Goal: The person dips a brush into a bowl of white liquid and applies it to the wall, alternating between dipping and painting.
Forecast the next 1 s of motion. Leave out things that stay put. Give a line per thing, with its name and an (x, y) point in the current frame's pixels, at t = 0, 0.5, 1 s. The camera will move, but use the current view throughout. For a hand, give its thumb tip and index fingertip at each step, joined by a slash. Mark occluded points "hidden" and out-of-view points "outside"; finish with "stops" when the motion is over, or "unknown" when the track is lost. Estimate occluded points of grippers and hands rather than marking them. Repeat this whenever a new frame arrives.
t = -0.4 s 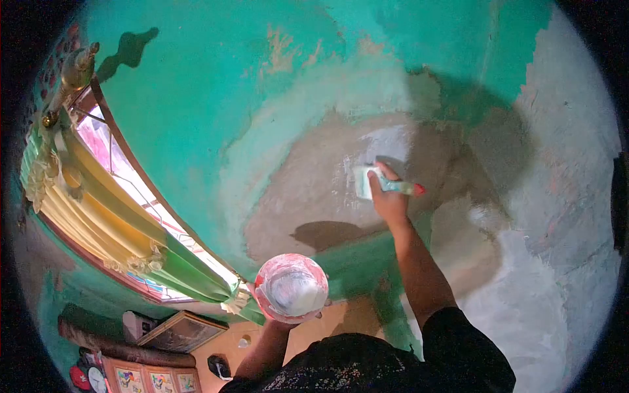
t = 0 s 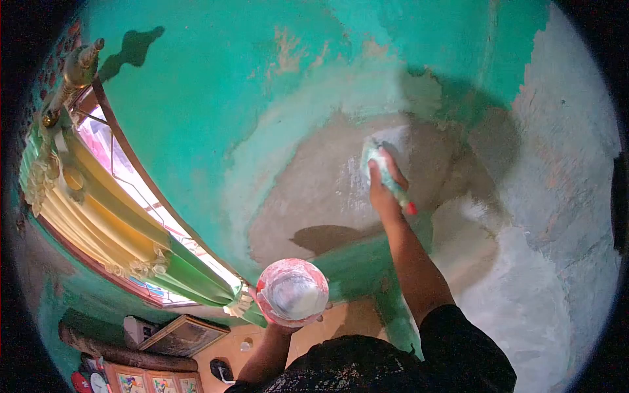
wide paintbrush with teal handle and red tip: (385, 175) (441, 154) (360, 173)
red paint-stained plastic bowl: (292, 293) (293, 290) (313, 289)
left hand: (248, 292)/(293, 271) (254, 288)/(295, 269) (266, 284)/(321, 263)
right hand: (371, 162)/(381, 149) (433, 139)/(441, 133) (347, 162)/(352, 150)

